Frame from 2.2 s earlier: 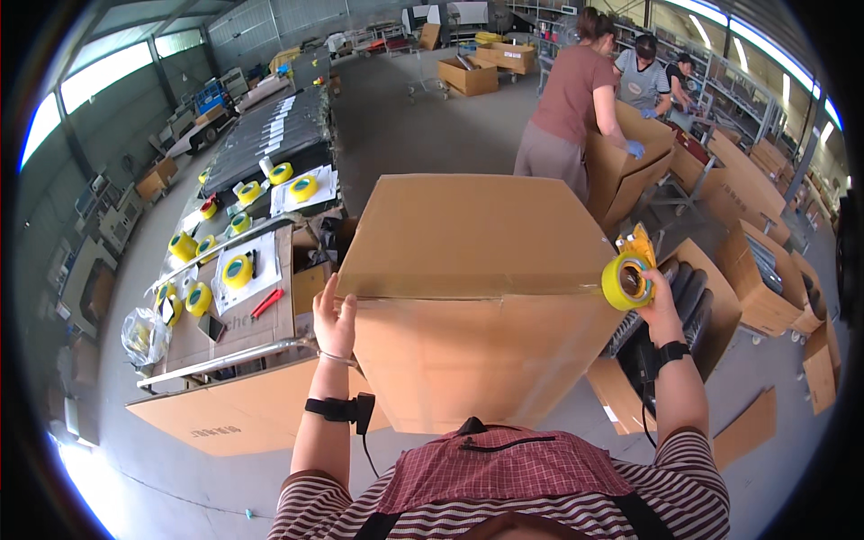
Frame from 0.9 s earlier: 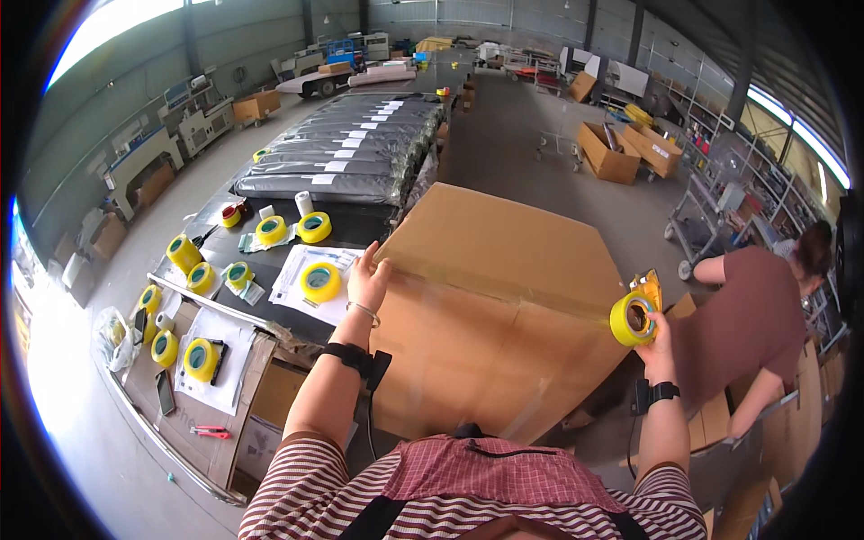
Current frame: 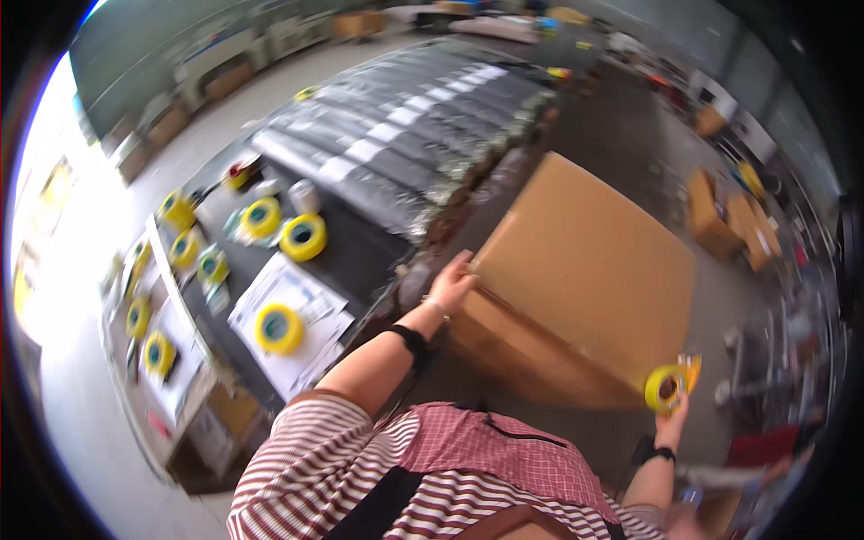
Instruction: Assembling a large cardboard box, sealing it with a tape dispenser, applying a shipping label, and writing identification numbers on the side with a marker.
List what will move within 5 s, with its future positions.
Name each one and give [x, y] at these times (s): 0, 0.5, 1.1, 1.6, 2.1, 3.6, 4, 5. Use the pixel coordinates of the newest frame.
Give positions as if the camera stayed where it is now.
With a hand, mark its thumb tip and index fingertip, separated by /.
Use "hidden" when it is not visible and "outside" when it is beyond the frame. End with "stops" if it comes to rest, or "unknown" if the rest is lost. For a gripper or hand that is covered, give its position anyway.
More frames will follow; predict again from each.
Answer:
large cardboard box: [574, 290] [483, 235] stops
orange tape dispenser with yellow tape: [668, 386] [565, 265] [222, 341] [157, 347] [150, 348] stops
thick yellow tape roll: [278, 328] [278, 328] [278, 328] [278, 328] [278, 328] [278, 328] [278, 328] [286, 303]
left hand: [473, 278]/[472, 255] [383, 331]/[389, 346] [214, 354]/[225, 352] [150, 347]/[160, 359] [186, 360]/[199, 366] [249, 349]/[263, 348] [249, 342]/[258, 328] [239, 357]/[258, 373]
right hand: [681, 391]/[675, 381] [581, 259]/[568, 252] [224, 320]/[229, 315] [320, 288]/[324, 286] [355, 283]/[358, 282] [319, 290]/[321, 291] [321, 291]/[323, 292] [293, 294]/[295, 294]

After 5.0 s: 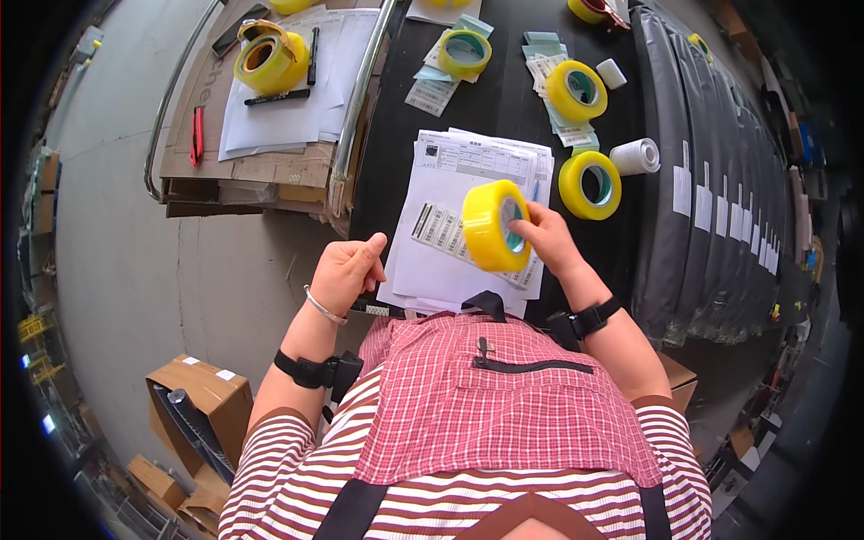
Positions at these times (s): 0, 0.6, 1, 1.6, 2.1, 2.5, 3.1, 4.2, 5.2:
thick yellow tape roll: [495, 225] [464, 256] stops
thin yellow tape roll: [464, 54] [464, 54] [464, 54] [470, 54] [489, 78] [483, 61] stops
white shipping label: hidden hidden hidden [450, 56] [450, 56] [458, 61] [465, 57] [421, 111] [446, 104]
white shipping label: hidden hidden hidden hidden hidden hidden hidden [460, 65] [453, 85]
left hand: [381, 237]/[383, 275] [346, 229]/[357, 249] [289, 232]/[305, 246] [264, 238]/[275, 249] [250, 191]/[248, 206] [250, 201]/[260, 226] [255, 225]/[254, 222] [405, 108]/[410, 110] [434, 111]/[435, 106]
right hand: [511, 224]/[509, 213] [488, 230]/[494, 211] [497, 131]/[501, 114] [491, 64]/[495, 69] [507, 82]/[510, 79] [478, 66]/[493, 53] [504, 48]/[505, 49] [482, 68]/[495, 51] [479, 89]/[477, 90]

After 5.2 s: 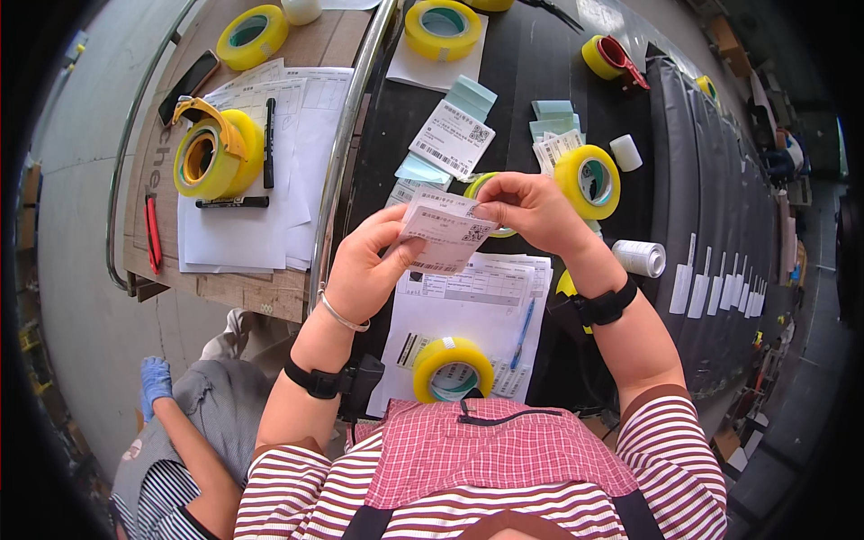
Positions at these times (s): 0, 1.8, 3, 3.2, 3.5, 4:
white shipping label: [439, 240] [428, 263] [487, 364] [513, 397] [527, 421] [474, 409]
white shipping label: [448, 204] [438, 227] hidden hidden hidden [491, 374]
left hand: [424, 248]/[425, 236] [404, 258]/[407, 247] [454, 347]/[460, 330] [479, 384]/[484, 364] [488, 412]/[493, 391] [449, 409]/[454, 394]
right hand: [480, 209]/[477, 206] [500, 147]/[499, 139] [541, 367]/[529, 327] [548, 401]/[537, 380] [562, 423]/[551, 403] [521, 408]/[510, 396]

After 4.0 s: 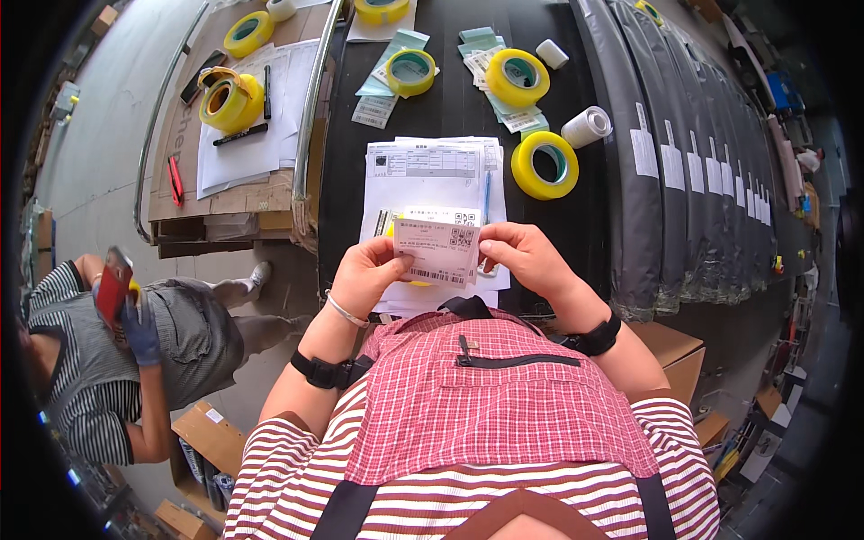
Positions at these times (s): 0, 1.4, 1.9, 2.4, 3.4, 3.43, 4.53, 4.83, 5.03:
thick yellow tape roll: [416, 265] [416, 265] [416, 265] [433, 245] [439, 236] stops
white shipping label: [435, 252] [378, 222] [374, 220] [363, 218] [468, 213] [474, 221] [655, 391] [660, 407] [657, 423]
white shipping label: [445, 216] [495, 255] hidden hidden hidden hidden hidden hidden hidden
left hand: [413, 259]/[418, 248] [362, 233]/[363, 223] [357, 228]/[360, 220] [349, 228]/[350, 222] [442, 201]/[456, 199] [455, 206]/[468, 199] [641, 403]/[636, 394] [645, 414]/[644, 403] [652, 399]/[671, 387]
right hand: [484, 250]/[471, 242] [507, 231]/[503, 231] [452, 224]/[460, 214] [453, 229]/[467, 218] [491, 216]/[490, 200] [497, 223]/[496, 205] [646, 434]/[641, 424] [642, 444]/[638, 439] [646, 444]/[642, 439]

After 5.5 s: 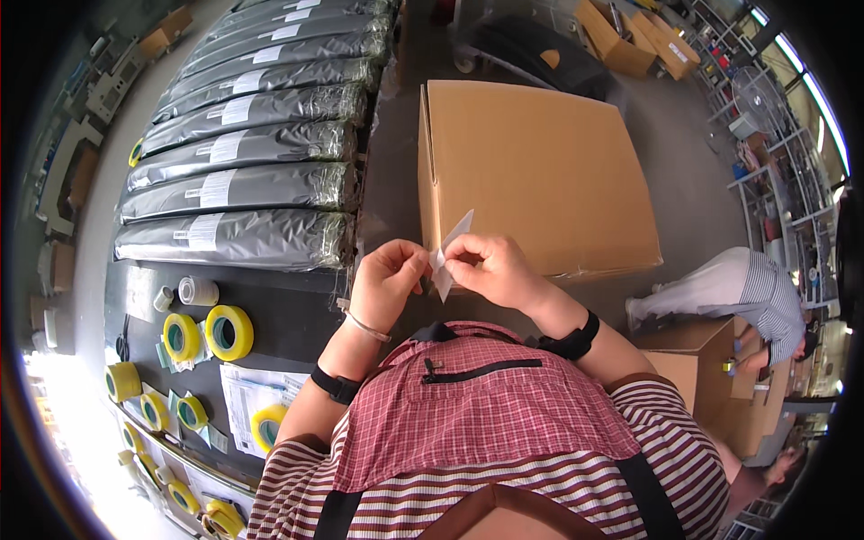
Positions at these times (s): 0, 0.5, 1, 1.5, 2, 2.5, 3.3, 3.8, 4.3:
white shipping label: [450, 254] [412, 244] [517, 230] [594, 188] [564, 187] [558, 228] [555, 222] stops
left hand: [425, 255]/[429, 260] [384, 237]/[389, 242] [516, 276]/[521, 266] [566, 204]/[559, 210] [526, 193]/[518, 196] [536, 234]/[528, 240] [530, 233]/[508, 201] [533, 232]/[507, 196] [571, 249]/[580, 226]
right hand: [452, 265]/[448, 264] [599, 357]/[602, 356] [528, 241]/[521, 238] [609, 191]/[602, 190] [576, 196]/[571, 196] [567, 236]/[567, 236] [565, 229]/[566, 227] [563, 235]/[569, 223] [586, 227]/[590, 228]

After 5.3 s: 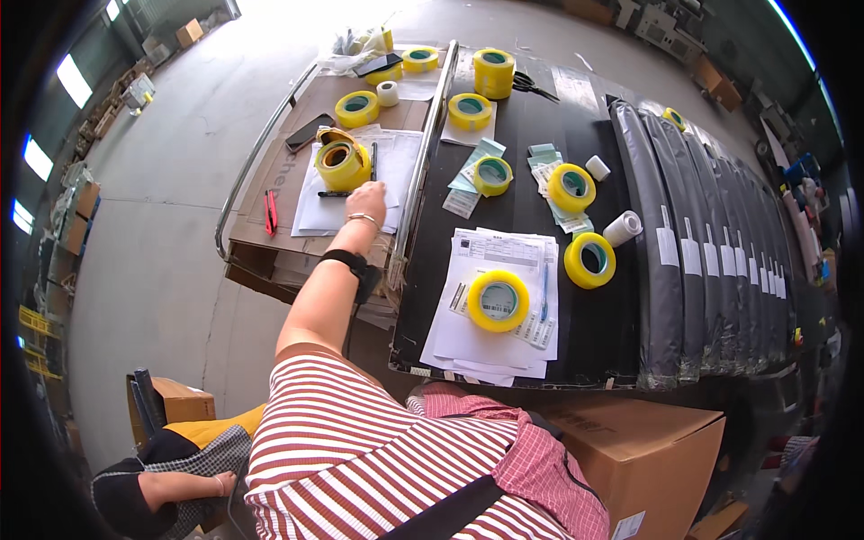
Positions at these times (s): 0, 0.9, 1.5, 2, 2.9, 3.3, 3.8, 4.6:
black marker: [374, 161] [597, 440] outside [585, 480] [573, 479] [619, 509] [637, 508] [573, 487]
left hand: [382, 187]/[382, 189] [607, 460]/[612, 452] [632, 445]/[625, 450] [622, 453]/[621, 441] [622, 451]/[621, 439] [620, 465]/[623, 449] [625, 471]/[624, 458] [631, 454]/[630, 436]
right hand: [606, 534]/[620, 530] [635, 479]/[629, 466] outside [626, 483]/[628, 482] [621, 473]/[620, 476] [615, 501]/[616, 498] [625, 507]/[625, 503] [623, 484]/[624, 484]

